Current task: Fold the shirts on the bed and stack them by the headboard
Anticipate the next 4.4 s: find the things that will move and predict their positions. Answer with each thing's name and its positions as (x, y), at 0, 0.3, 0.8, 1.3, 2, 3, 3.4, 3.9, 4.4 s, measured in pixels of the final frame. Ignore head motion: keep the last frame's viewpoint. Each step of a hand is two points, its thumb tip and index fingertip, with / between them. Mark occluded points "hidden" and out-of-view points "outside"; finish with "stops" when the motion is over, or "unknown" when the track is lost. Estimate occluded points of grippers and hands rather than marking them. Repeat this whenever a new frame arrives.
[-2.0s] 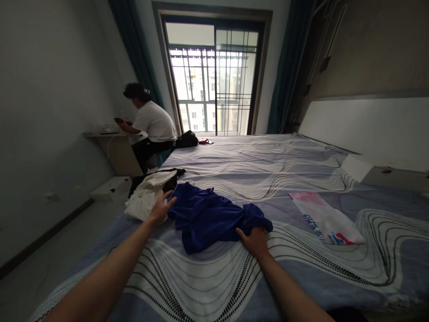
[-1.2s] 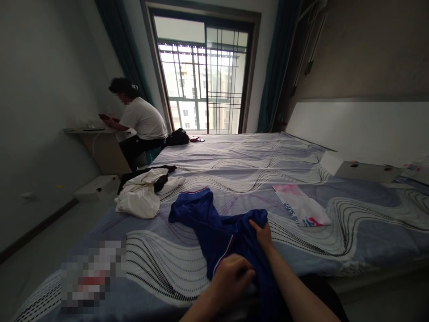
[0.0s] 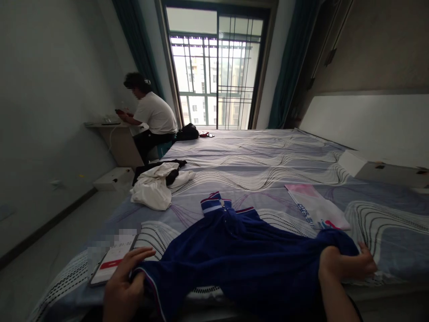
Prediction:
blue polo shirt: (245, 262) (232, 264) (220, 298) (229, 298) (218, 294) (227, 277) (224, 265) (224, 230) (221, 209)
left hand: (145, 266)/(159, 248) (184, 235)/(174, 228) (143, 265)/(147, 261) (180, 264)/(177, 251) (190, 236)/(192, 235) (205, 211)/(205, 211) (200, 216)/(201, 218) (207, 181)/(206, 182) (208, 168)/(208, 168)
right hand: (330, 241)/(348, 235) (257, 224)/(264, 212) (291, 282)/(285, 275) (273, 246)/(271, 242) unknown

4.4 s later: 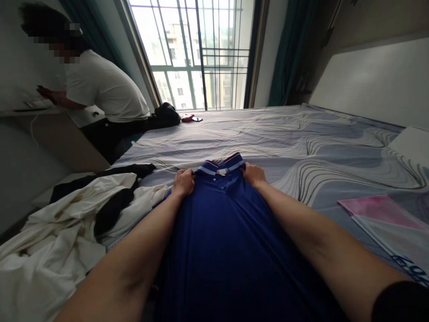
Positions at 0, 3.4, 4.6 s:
blue polo shirt: (225, 255) outside outside
left hand: (195, 176)/(194, 175) (245, 273)/(235, 243) (242, 273)/(235, 244)
right hand: (241, 169)/(245, 169) (351, 220)/(348, 220) (340, 254)/(326, 239)

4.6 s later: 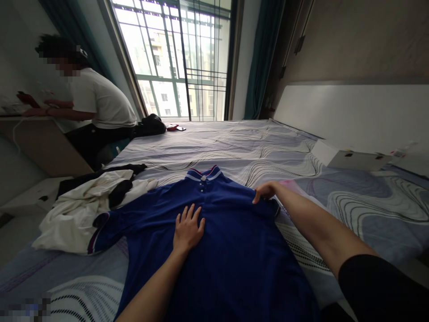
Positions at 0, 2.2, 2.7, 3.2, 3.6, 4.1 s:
right hand: (253, 205)/(251, 201) (269, 188)/(275, 188) (267, 186)/(270, 184) (283, 189)/(282, 188) (243, 191)/(245, 180) (224, 207)/(225, 195)

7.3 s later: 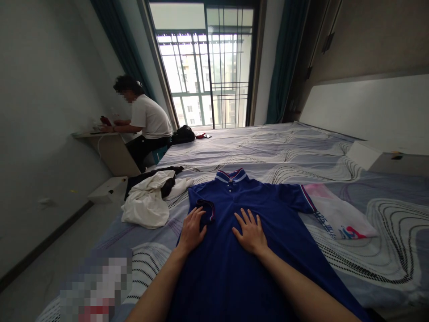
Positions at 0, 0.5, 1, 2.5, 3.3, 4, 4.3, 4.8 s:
blue polo shirt: (238, 250) (239, 249) (239, 245) (245, 250) (246, 239) (243, 245) (242, 248) (237, 250)
left hand: (204, 223)/(206, 212) (192, 222)/(194, 216) (185, 222)/(186, 216) (181, 226)/(182, 218) (202, 187)/(198, 185) (180, 232)/(184, 214) (178, 224)/(181, 220) (178, 224)/(179, 224)
right hand: (233, 228)/(235, 213) (216, 205)/(223, 198) (222, 199)/(221, 199) (208, 230)/(204, 228) (201, 235)/(196, 232) (205, 234)/(201, 226) (211, 228)/(207, 225) (218, 208)/(219, 207)

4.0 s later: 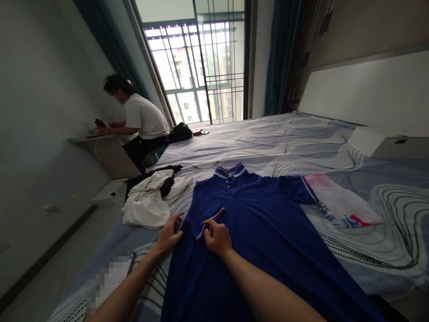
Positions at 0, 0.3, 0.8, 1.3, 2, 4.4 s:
blue polo shirt: (245, 240) (244, 243) (240, 245) (239, 242) (239, 233) (244, 235)
left hand: (181, 231)/(184, 213) (179, 223)/(181, 219) (179, 223)/(179, 223) (178, 226)/(181, 224) (179, 225)/(181, 224) (225, 208)/(218, 196)
right hand: (206, 231)/(202, 224) (212, 225)/(208, 222) (219, 205)/(220, 203) (226, 209)/(226, 206) (197, 183)/(197, 178) (302, 177)/(304, 176)

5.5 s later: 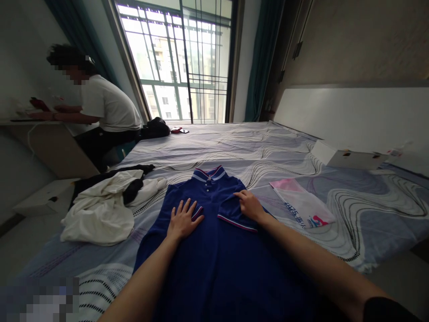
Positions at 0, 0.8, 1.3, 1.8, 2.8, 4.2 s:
blue polo shirt: (218, 246) (218, 239) (214, 231) (213, 232) (221, 238) (230, 231)
right hand: (239, 200)/(233, 195) (234, 187)/(233, 180) (239, 180)/(237, 179) (229, 178)/(232, 177) (265, 199)/(266, 203) (254, 210)/(258, 212)

